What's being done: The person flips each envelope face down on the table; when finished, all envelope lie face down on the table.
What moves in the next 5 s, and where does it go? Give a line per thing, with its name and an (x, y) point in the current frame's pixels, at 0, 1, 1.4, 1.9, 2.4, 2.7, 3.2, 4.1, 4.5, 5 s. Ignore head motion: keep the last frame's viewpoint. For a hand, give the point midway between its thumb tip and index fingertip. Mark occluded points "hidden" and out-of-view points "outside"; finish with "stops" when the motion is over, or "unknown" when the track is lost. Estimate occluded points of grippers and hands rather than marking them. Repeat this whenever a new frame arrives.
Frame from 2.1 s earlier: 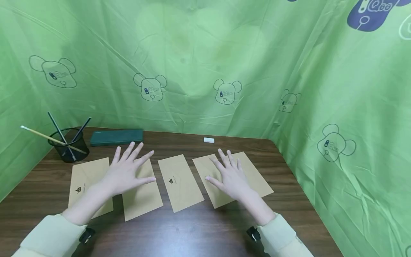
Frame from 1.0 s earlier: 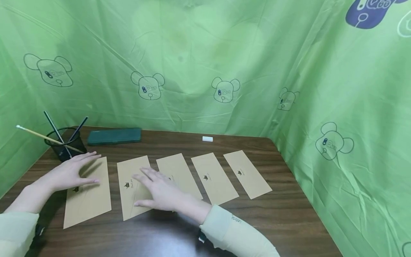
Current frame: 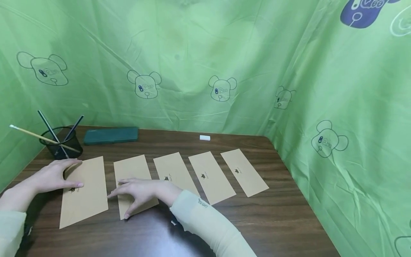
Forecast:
brown paper envelope: (84, 190) (86, 191) (86, 192) (87, 192) (86, 192) (85, 191) (87, 189) (90, 183) (91, 176) (102, 177)
left hand: (77, 174) (78, 175) (76, 176) (74, 176) (73, 175) (74, 169) (69, 159) (74, 152) (78, 149) (83, 151)
right hand: (113, 210) (112, 211) (107, 214) (110, 216) (110, 217) (111, 216) (106, 212) (83, 207) (91, 200) (101, 192)

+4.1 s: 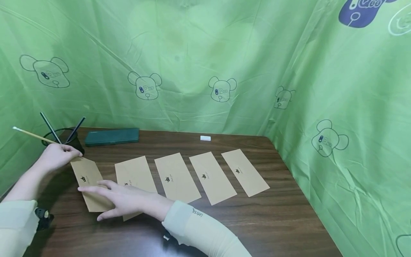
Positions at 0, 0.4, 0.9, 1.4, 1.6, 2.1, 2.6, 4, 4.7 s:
brown paper envelope: (92, 183) (93, 176) (104, 177) (97, 179) (96, 182) (98, 191) (94, 191) stops
left hand: (76, 153) (80, 150) (85, 152) (85, 154) (88, 156) (97, 167) (96, 170) (120, 169) (121, 172)
right hand: (85, 207) (93, 200) (103, 192) (104, 193) (105, 195) (109, 203) (105, 205) (133, 199) (151, 202)

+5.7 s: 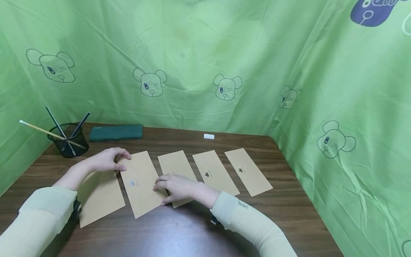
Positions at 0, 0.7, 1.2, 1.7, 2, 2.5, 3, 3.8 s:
brown paper envelope: (143, 183) (144, 179) (144, 174) (142, 173) (142, 173) (148, 177) (145, 180) (144, 182)
left hand: (125, 165) (125, 158) (126, 150) (128, 147) (132, 146) (130, 147) (130, 161) (127, 165)
right hand: (155, 199) (154, 197) (150, 189) (147, 195) (151, 195) (153, 193) (153, 193) (155, 196)

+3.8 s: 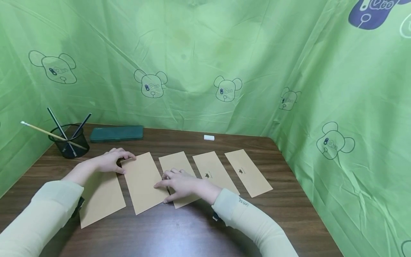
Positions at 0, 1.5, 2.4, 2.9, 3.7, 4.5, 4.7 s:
brown paper envelope: (181, 179) (181, 179) (182, 179) (182, 179) (184, 178) (188, 174) (188, 169)
left hand: (128, 166) (162, 161) (165, 164) (165, 163) (167, 162) (170, 151) (172, 147)
right hand: (156, 197) (191, 194) unknown

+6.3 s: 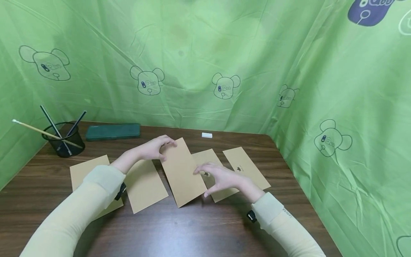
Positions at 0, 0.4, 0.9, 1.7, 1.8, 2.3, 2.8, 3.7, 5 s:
brown paper envelope: (215, 175) (215, 175) (215, 175) (215, 175) (215, 175) (215, 175) (215, 175) (215, 175) (224, 170)
left hand: (169, 153) (168, 157) (167, 160) (174, 160) (177, 160) (191, 160) (193, 161) (195, 157) (204, 150)
right hand: (198, 187) (197, 187) (198, 188) (202, 185) (205, 183) (220, 182) (226, 185) (224, 185) (219, 169)

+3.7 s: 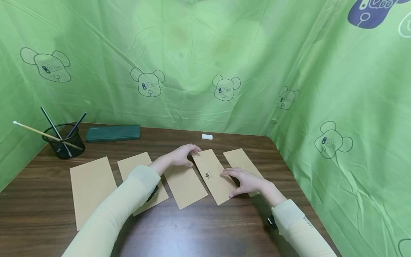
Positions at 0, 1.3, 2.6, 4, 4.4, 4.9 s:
brown paper envelope: (216, 176) (224, 171) (224, 166) (219, 181) stops
left hand: (195, 159) (204, 152) (200, 154) (197, 171) (197, 172) (212, 169)
right hand: (224, 186) (220, 171) (231, 161) (224, 181) (225, 181) (234, 168)

